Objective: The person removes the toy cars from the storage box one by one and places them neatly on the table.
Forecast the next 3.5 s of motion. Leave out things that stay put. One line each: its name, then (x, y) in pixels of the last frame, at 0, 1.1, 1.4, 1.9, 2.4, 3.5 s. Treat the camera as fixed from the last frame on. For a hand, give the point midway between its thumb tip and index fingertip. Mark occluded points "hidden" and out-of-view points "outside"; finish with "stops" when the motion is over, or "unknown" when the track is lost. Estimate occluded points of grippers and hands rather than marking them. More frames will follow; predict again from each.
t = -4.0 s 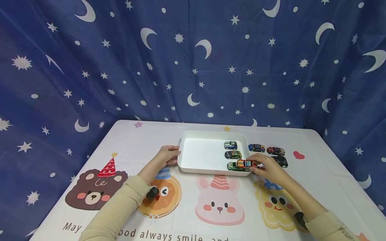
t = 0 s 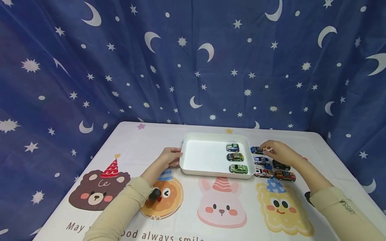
white and green toy car: (232, 147) (232, 147) (232, 147) (231, 147) (234, 144) (265, 147)
right hand: (261, 150) (238, 142) (232, 144) (230, 148) (232, 145) (262, 148)

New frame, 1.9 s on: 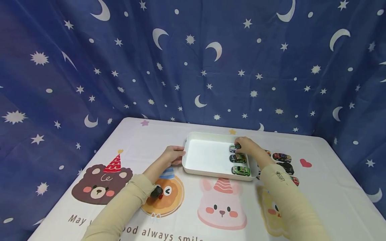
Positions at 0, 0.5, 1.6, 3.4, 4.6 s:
white and green toy car: (235, 148) (238, 146) (269, 150) (300, 161) hidden
right hand: (234, 149) (236, 146) (266, 151) (301, 162) (270, 152)

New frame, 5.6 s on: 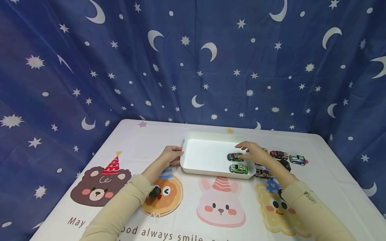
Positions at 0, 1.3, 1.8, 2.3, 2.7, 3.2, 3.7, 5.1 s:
dark multicolored toy car: (235, 157) (237, 153) (246, 152) (255, 154) (267, 156) (286, 159) (298, 161) (296, 166)
right hand: (236, 152) (235, 154) (243, 153) (252, 155) (264, 155) (282, 160) (294, 163) (287, 162)

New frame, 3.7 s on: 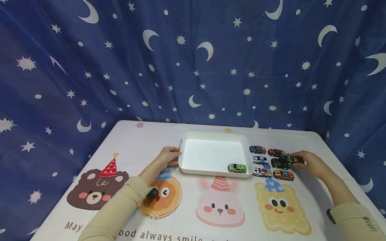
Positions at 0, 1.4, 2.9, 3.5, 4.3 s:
right hand: (292, 161) (285, 161) (236, 168) (234, 168) (240, 164)

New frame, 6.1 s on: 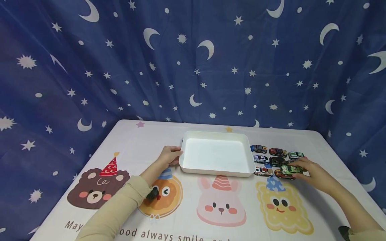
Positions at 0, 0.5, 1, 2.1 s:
lime green toy car: (292, 170) (306, 174) (306, 176) hidden
right hand: (290, 170) (303, 175) (305, 177) unknown

